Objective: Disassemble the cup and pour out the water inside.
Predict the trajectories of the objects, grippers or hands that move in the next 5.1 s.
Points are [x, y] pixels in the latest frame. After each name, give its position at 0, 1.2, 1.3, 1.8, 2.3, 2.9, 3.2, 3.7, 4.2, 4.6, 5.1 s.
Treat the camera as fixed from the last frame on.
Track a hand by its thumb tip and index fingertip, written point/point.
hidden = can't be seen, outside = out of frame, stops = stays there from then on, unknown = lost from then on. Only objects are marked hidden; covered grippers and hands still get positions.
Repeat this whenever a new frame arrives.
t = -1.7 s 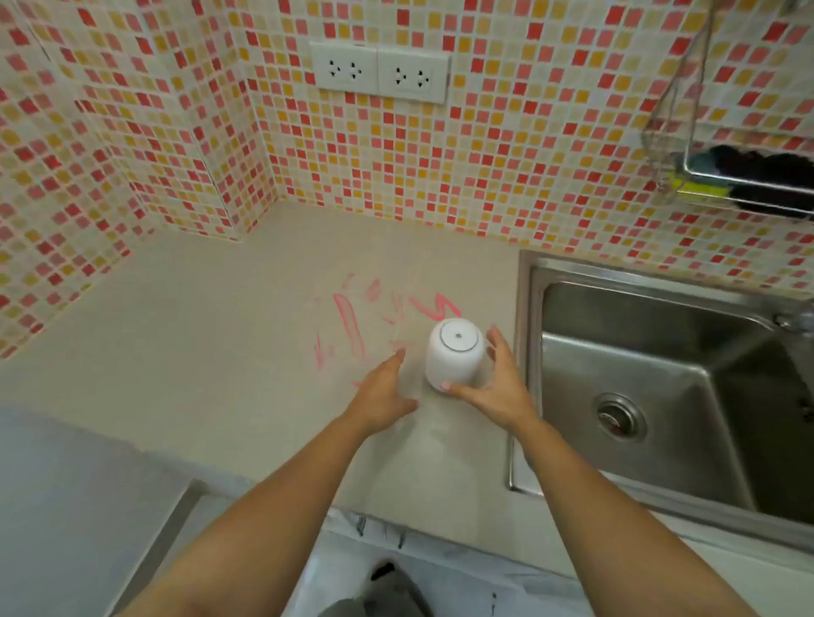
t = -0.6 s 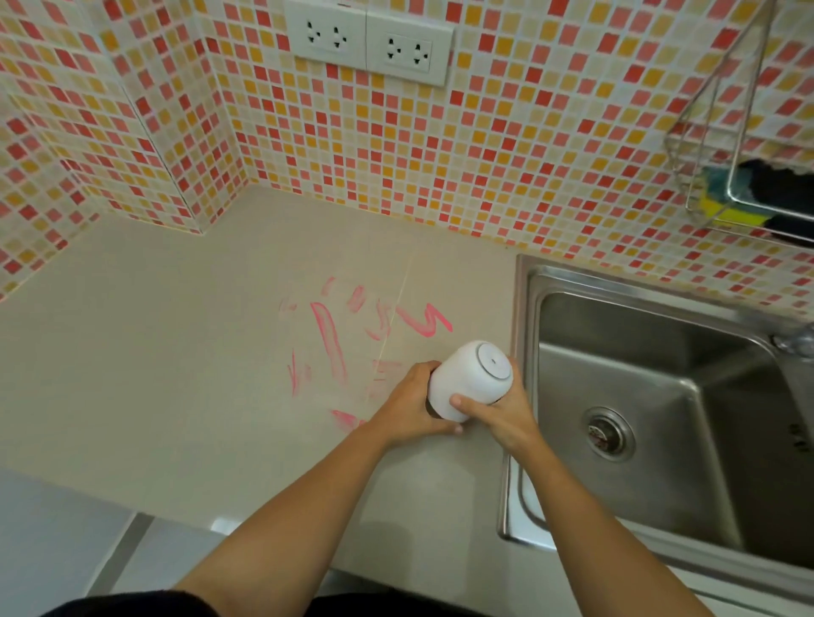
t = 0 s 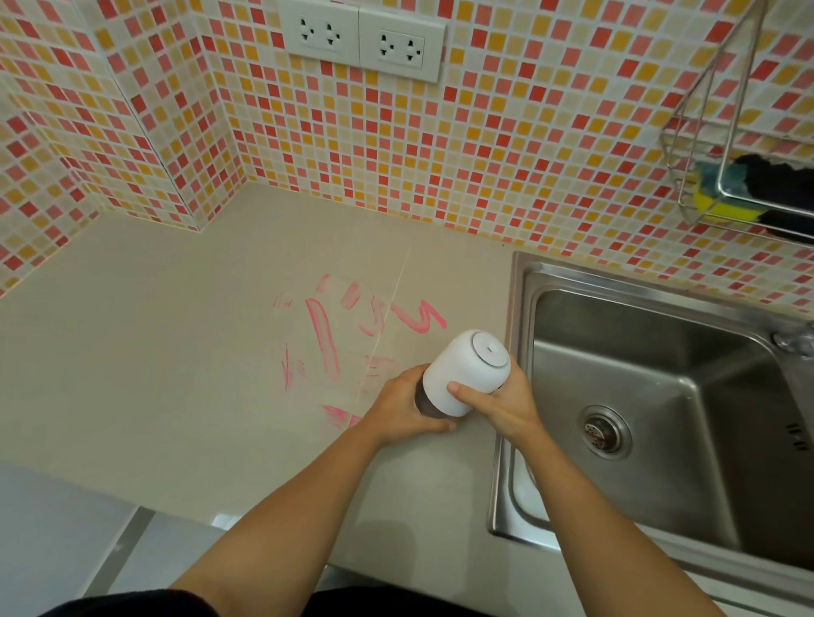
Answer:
white cylindrical cup cover: [467, 371] [460, 375] [459, 370] [535, 360] [503, 343] [474, 324] stops
clear plastic cup: [431, 401] [430, 401] [428, 402] [436, 390] [436, 391] [436, 392] [436, 390] [441, 389] [575, 414] [680, 420] [654, 415]
left hand: [455, 424]/[446, 368] [447, 430]/[432, 378] [445, 430]/[430, 378] [444, 429]/[424, 371] [444, 427]/[425, 370] [443, 427]/[423, 371] [444, 429]/[426, 369] [462, 422]/[437, 364] [597, 458]/[580, 387] [703, 460]/[673, 395] [651, 432]/[655, 382]
right hand: [447, 391]/[471, 346] [443, 399]/[471, 329] [443, 394]/[473, 327] [551, 365]/[538, 352] [481, 357]/[507, 337] [452, 354]/[488, 321] [489, 395]/[506, 353] [491, 414]/[512, 383] [656, 456]/[682, 437] outside outside

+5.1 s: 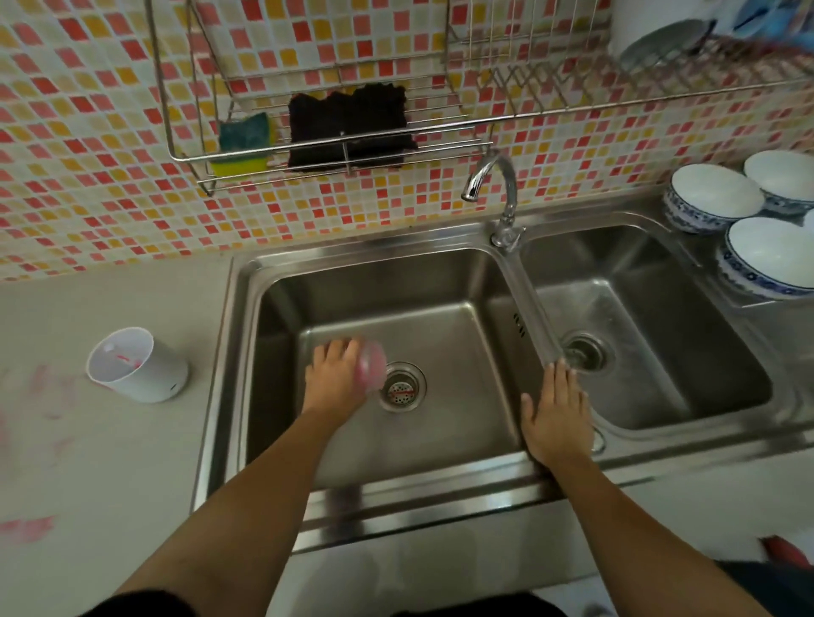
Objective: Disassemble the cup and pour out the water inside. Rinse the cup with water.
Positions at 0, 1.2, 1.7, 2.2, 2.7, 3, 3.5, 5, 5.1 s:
clear plastic cup: [364, 368] [380, 335] [421, 331] [449, 269] [453, 267] [453, 269] [445, 284] [445, 275] [444, 274]
left hand: [365, 385]/[357, 336] [375, 354]/[381, 308] [447, 336]/[420, 316] [472, 290]/[443, 256] [474, 288]/[449, 252] [475, 293]/[443, 252] [471, 297]/[435, 270] [462, 295]/[435, 253] [463, 296]/[436, 253]
right hand: [528, 393]/[554, 366] [528, 393]/[556, 363] [533, 356]/[549, 337] [506, 276]/[509, 221] [509, 281]/[488, 231] [518, 292]/[522, 243] [524, 338]/[539, 313] [501, 252]/[485, 243] [514, 245]/[498, 236]

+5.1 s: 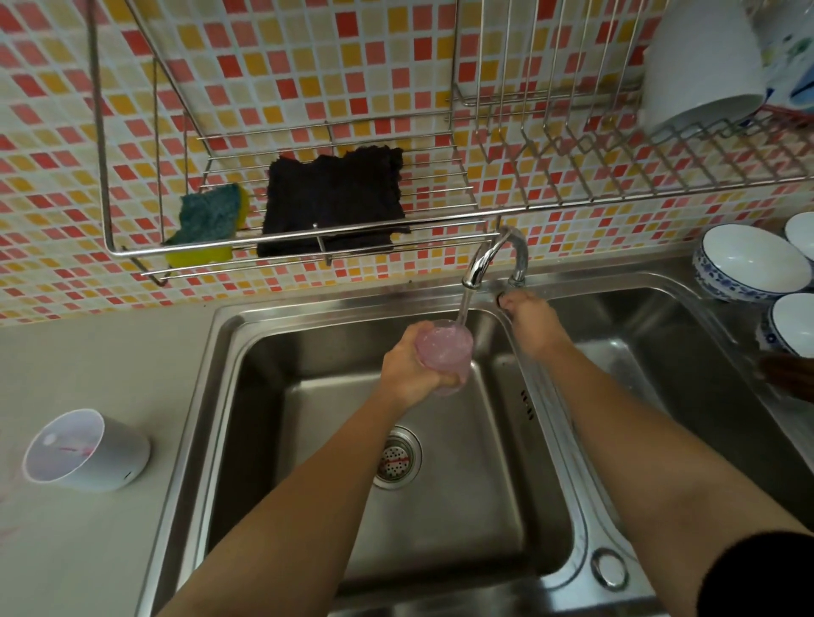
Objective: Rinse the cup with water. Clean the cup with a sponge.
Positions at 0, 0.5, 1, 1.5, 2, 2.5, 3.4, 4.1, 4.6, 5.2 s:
clear plastic cup: [443, 354] [452, 374] [425, 444] [409, 459] [401, 463] [398, 435] [362, 415] [290, 422] [314, 424] [385, 482]
green and yellow sponge: [207, 225] [207, 225] [207, 225] [207, 225] [207, 225] [207, 225] [207, 225] [202, 220] [237, 255] [403, 483]
left hand: [462, 383]/[434, 327] [470, 409]/[447, 349] [443, 483]/[425, 414] [423, 495]/[408, 424] [401, 494]/[399, 427] [404, 463]/[429, 418] [387, 436]/[345, 397] [318, 460]/[279, 394] [341, 461]/[312, 393] [405, 538]/[391, 443]
right hand: [523, 315]/[506, 302] [533, 390]/[555, 365] [530, 458]/[561, 420] [532, 459]/[559, 422] [535, 460]/[561, 423] [538, 459]/[559, 422] [437, 366]/[434, 333] [186, 237]/[209, 178] [249, 288]/[273, 279] [391, 472]/[388, 469]

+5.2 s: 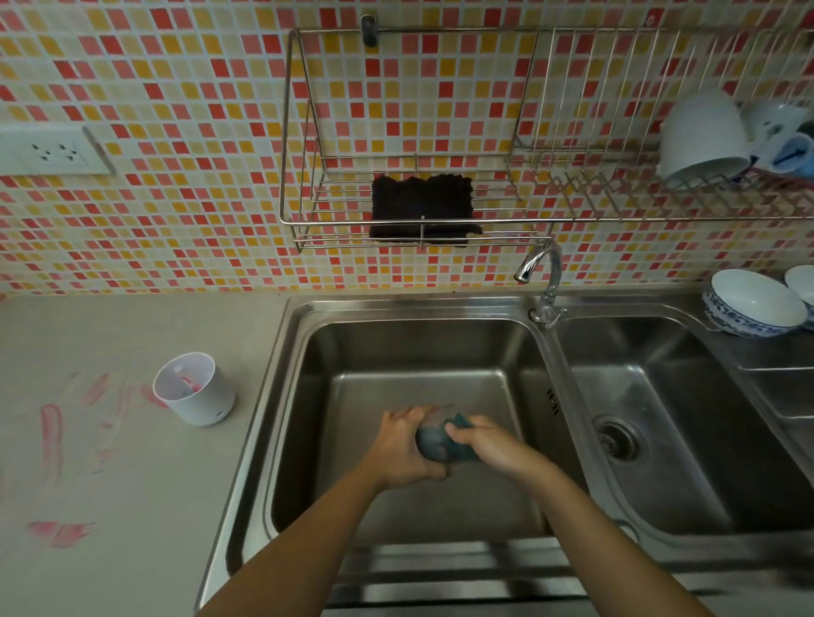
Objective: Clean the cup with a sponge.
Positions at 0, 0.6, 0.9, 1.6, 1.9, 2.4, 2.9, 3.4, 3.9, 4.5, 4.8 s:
clear plastic cup: [438, 435] [444, 431] [448, 428] [435, 429] [441, 430] [443, 426] [434, 421] [436, 446] [442, 454] [442, 425] [437, 425]
green and yellow sponge: [452, 438] [453, 435] [457, 432] [458, 434] [478, 457] [462, 447] [466, 446] [453, 476] [457, 481] [455, 431] [448, 441]
left hand: [455, 475]/[441, 408] [449, 469]/[433, 417] [458, 469]/[451, 405] [450, 460]/[442, 396] [457, 468]/[453, 419] [457, 470]/[446, 403] [445, 457]/[443, 416] [433, 492]/[445, 419] [438, 493]/[453, 423] [453, 459]/[434, 391] [447, 462]/[435, 394]
right hand: [445, 425]/[438, 428] [450, 435]/[435, 424] [448, 423]/[435, 419] [484, 449]/[447, 436] [499, 465]/[445, 461] [460, 454]/[447, 442] [460, 458]/[450, 448] [478, 480]/[444, 475] [470, 496]/[440, 481] [447, 416]/[441, 422] [443, 434]/[430, 430]

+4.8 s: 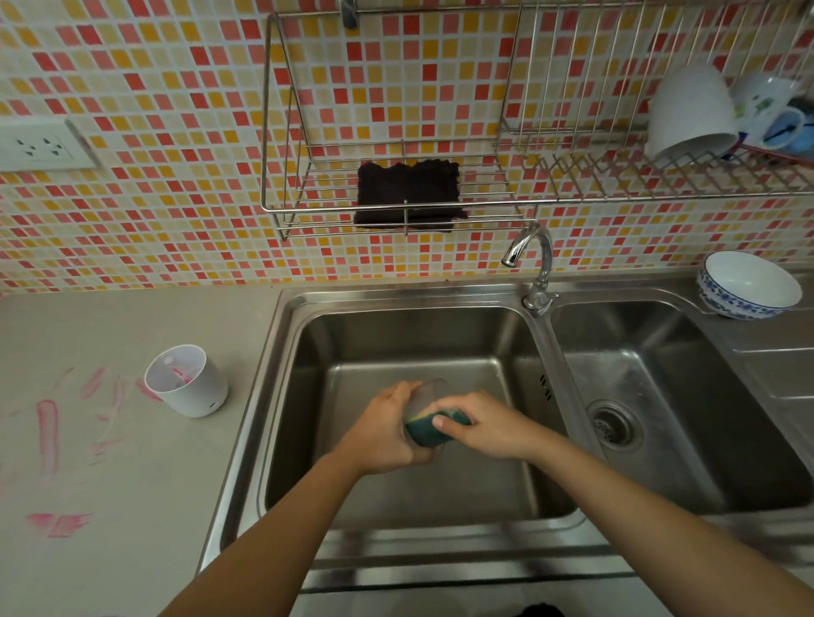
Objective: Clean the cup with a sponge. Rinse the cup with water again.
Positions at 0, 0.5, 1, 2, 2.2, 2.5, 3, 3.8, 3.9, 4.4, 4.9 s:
clear plastic cup: [426, 411] [432, 413] [432, 412] [394, 367] [376, 359] [353, 361] [368, 357] [460, 351] [462, 341] [474, 336] [484, 328]
green and yellow sponge: [436, 426] [438, 423] [439, 420] [373, 140] [334, 162] [332, 198] [325, 201] stops
left hand: [437, 447]/[425, 380] [438, 449]/[423, 388] [443, 449]/[419, 390] [418, 399]/[375, 344] [400, 391]/[357, 337] [378, 392]/[335, 345] [397, 389]/[357, 342] [484, 375]/[448, 334] [484, 367]/[448, 328] [495, 363]/[460, 320] [506, 347]/[466, 315]
right hand: [431, 419]/[418, 415] [432, 409]/[421, 408] [430, 395]/[419, 403] [368, 147]/[363, 105] [343, 175]/[333, 137] [292, 197]/[323, 176] [304, 155]/[315, 145] [547, 328]/[548, 300] [542, 332]/[543, 296] [538, 377]/[553, 340] [540, 400]/[564, 369]

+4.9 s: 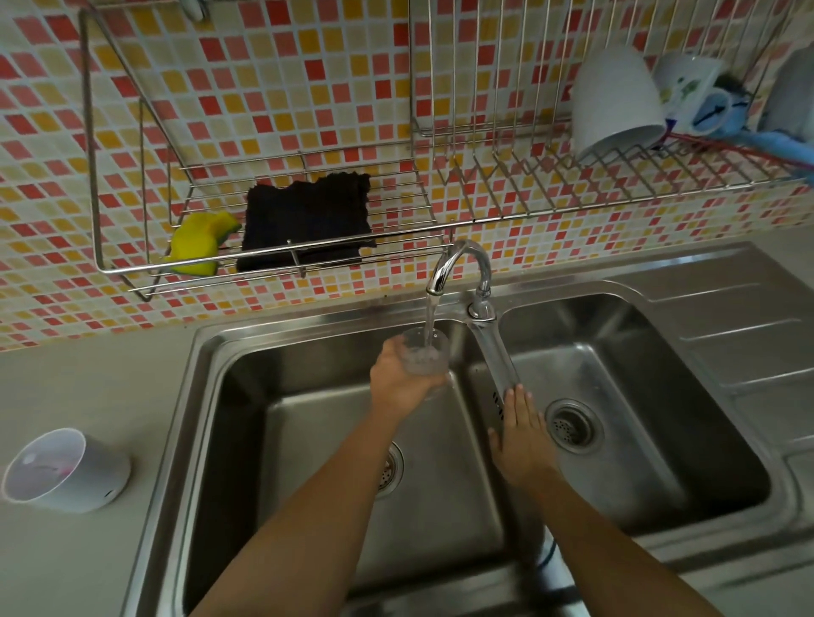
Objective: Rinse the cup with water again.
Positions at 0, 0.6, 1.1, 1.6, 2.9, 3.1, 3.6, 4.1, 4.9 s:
clear plastic cup: [422, 356] [424, 365] [423, 366] [420, 374] [364, 421] [367, 421] [374, 457] [360, 469] [339, 443]
left hand: [447, 377]/[403, 342] [441, 394]/[411, 347] [441, 389]/[413, 345] [438, 389]/[409, 349] [382, 457]/[361, 405] [384, 457]/[364, 405] [392, 488]/[371, 434] [358, 497]/[357, 433] [361, 472]/[377, 423]
right hand: [492, 424]/[514, 386] [491, 422]/[514, 386] [491, 423]/[514, 385] [493, 423]/[514, 386] [461, 323]/[459, 323] [487, 313]/[478, 305] [497, 437]/[517, 406] stops

